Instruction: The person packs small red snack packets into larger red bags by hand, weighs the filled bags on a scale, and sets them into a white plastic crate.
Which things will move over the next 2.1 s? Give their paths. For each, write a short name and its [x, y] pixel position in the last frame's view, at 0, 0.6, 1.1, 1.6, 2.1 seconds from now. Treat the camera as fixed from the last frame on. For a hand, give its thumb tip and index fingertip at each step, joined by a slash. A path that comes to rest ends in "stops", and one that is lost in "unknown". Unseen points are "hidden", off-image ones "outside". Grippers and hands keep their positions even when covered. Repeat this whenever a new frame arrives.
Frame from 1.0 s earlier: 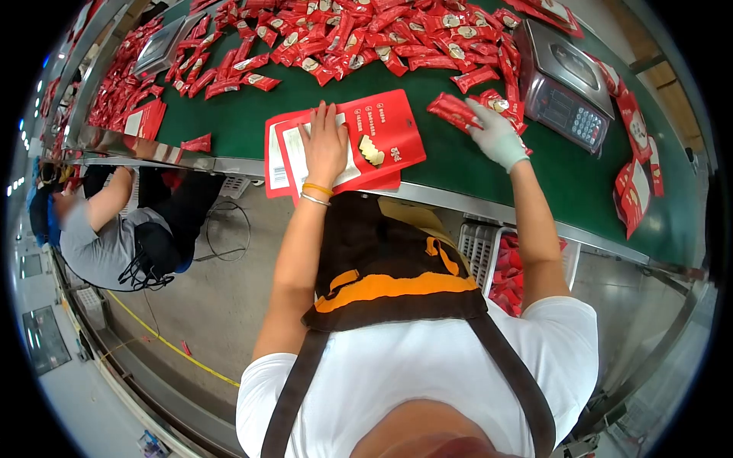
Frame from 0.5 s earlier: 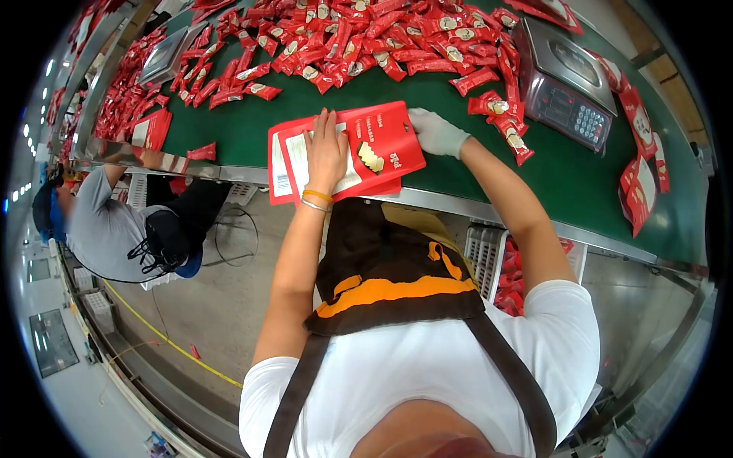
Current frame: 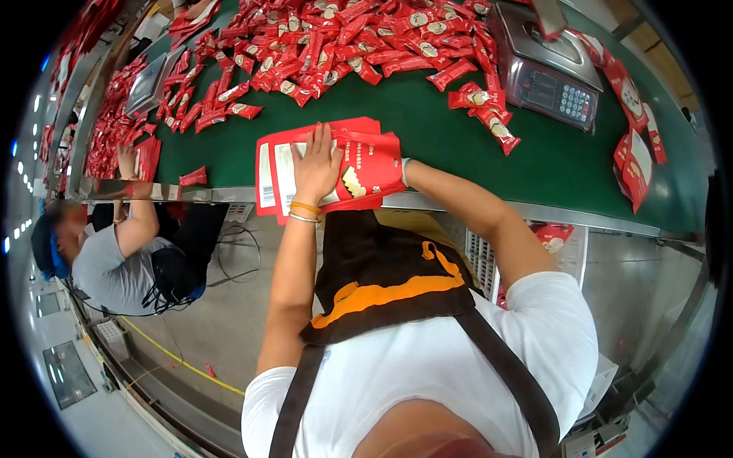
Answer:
handful of small red snack packets: [476, 97] [489, 95] [444, 72] [426, 39] [437, 57]
right hand: [348, 168]/[341, 152] [502, 109]/[507, 90] [454, 72]/[444, 62] [426, 46]/[429, 25] [442, 71]/[442, 42]

